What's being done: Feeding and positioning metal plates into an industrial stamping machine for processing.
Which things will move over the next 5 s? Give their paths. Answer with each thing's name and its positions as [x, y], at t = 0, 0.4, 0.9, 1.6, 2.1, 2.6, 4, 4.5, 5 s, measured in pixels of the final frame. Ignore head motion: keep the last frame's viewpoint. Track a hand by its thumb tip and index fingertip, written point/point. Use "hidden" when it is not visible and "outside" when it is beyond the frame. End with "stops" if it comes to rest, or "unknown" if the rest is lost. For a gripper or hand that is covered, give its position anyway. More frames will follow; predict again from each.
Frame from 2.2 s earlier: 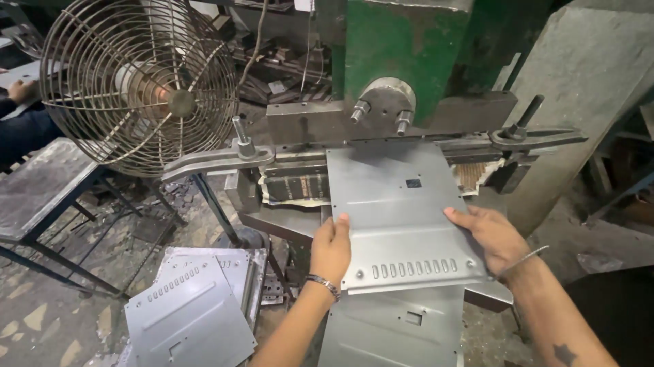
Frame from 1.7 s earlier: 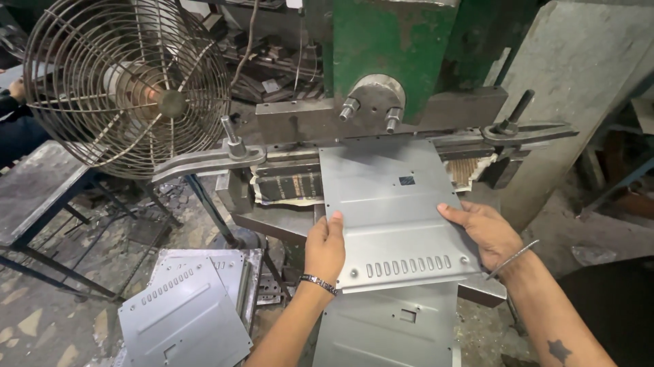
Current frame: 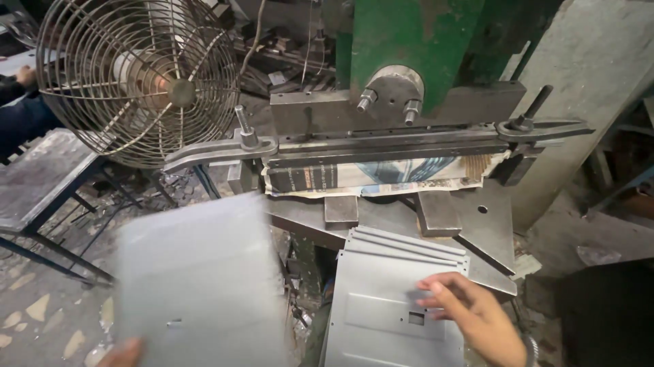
grey vented metal plate: [199, 301] [407, 210] [417, 209] [393, 252] [353, 328] [417, 206] [396, 340] stops
left hand: [156, 353]/[163, 325] [355, 215]/[360, 211] [358, 212]/[365, 213] [320, 280]/[318, 254] [334, 231]/[328, 222] [347, 201]/[353, 207] [204, 236]/[208, 238] unknown
right hand: [441, 288]/[432, 283] [465, 214]/[460, 219] [464, 208]/[466, 216] [444, 313]/[437, 319] [405, 349]/[397, 332] [461, 199]/[447, 209] [489, 304]/[489, 300] [466, 351]/[460, 353] [416, 325]/[403, 322]

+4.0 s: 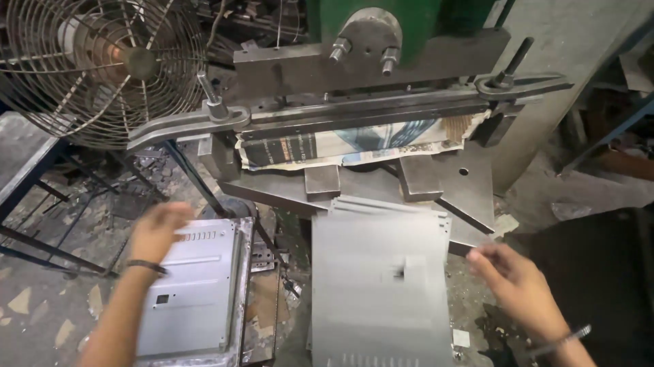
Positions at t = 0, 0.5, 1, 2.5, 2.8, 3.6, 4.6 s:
grey vented metal plate: [186, 288] hidden hidden [383, 176] [385, 184] [340, 255] [383, 170]
right hand: [473, 260]/[474, 257] [451, 307]/[446, 309] [403, 285]/[391, 284] [437, 158]/[436, 161] [444, 187]/[435, 197] [393, 249]/[389, 245] [426, 161]/[419, 169]

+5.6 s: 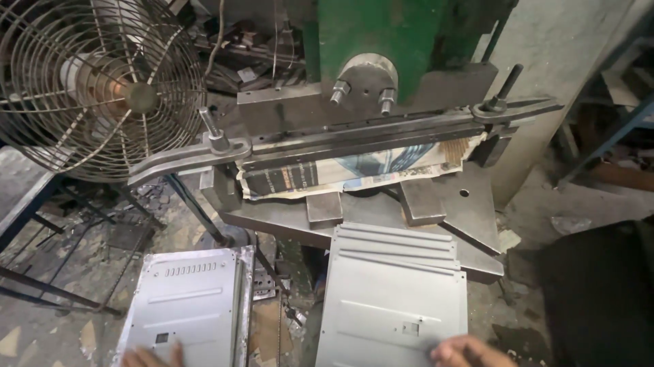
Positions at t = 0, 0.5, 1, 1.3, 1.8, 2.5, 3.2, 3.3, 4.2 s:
grey vented metal plate: [184, 324] [214, 299] [228, 286] [367, 209] [387, 196] [385, 194] [299, 300] [307, 298] [387, 197]

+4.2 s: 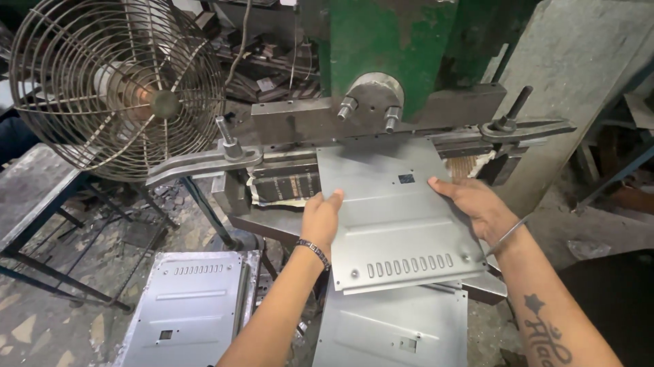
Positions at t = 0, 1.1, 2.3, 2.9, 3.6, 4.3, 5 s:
grey vented metal plate: [393, 211] [387, 234] [399, 336] stops
grey vented metal plate: [188, 322] [188, 322] [171, 337] [387, 212] [391, 211] [375, 263] [394, 226]
left hand: [339, 192]/[347, 195] [323, 232]/[325, 222] outside/[125, 353] [337, 217]/[346, 219] [341, 216]/[349, 215] [349, 306]/[347, 281] [328, 213]/[332, 218]
right hand: [432, 181]/[425, 190] [442, 225]/[444, 231] [399, 346]/[404, 334] [436, 199]/[433, 204] [438, 197]/[440, 201] [379, 233]/[370, 175] [431, 187]/[429, 192]

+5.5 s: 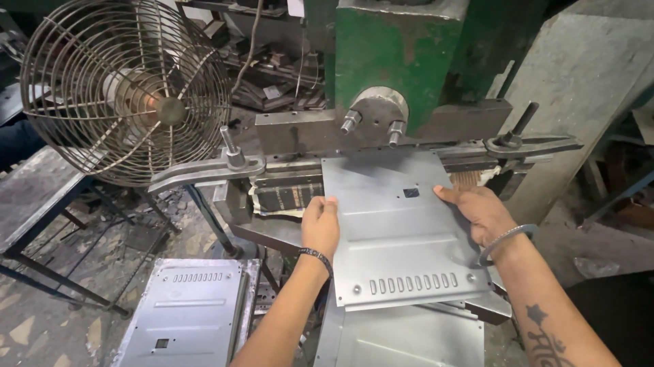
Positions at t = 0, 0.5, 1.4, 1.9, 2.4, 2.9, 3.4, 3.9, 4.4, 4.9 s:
grey vented metal plate: [399, 224] [399, 230] [395, 349] stops
grey vented metal plate: [186, 329] [186, 329] [186, 329] [197, 328] [210, 326] [397, 227] [399, 227] [401, 224] [331, 269] [367, 233]
left hand: [331, 198]/[335, 212] [331, 201]/[335, 214] [165, 297]/[142, 303] unknown
right hand: [438, 190]/[438, 191] [438, 194]/[438, 201] [423, 349]/[426, 327] [412, 358]/[416, 342] [392, 350]/[406, 322] [448, 219]/[443, 226] [449, 218]/[445, 227] [454, 222]/[451, 228] [407, 322]/[419, 292] [425, 279]/[425, 263]

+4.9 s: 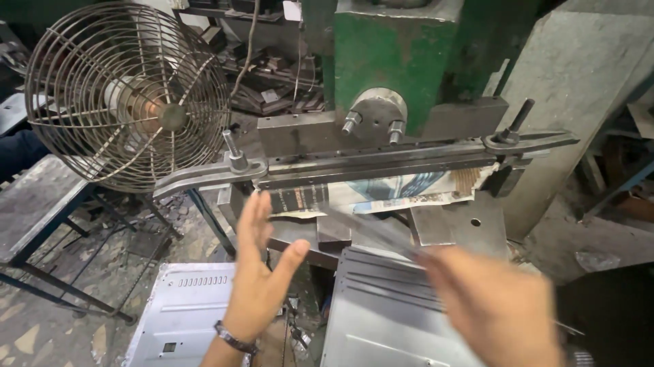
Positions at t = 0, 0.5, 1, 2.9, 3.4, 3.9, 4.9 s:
grey vented metal plate: [373, 232] [409, 243] [401, 225] [402, 327] [396, 326] [400, 316] [402, 319]
left hand: [303, 247]/[274, 206] [340, 212]/[351, 213] [341, 191]/[351, 198] [347, 306]/[330, 292] [337, 314]/[318, 307] [342, 298]/[327, 292] [217, 270]/[215, 259]
right hand: [433, 276]/[433, 261] [455, 202]/[448, 211] [441, 187]/[439, 196] unknown

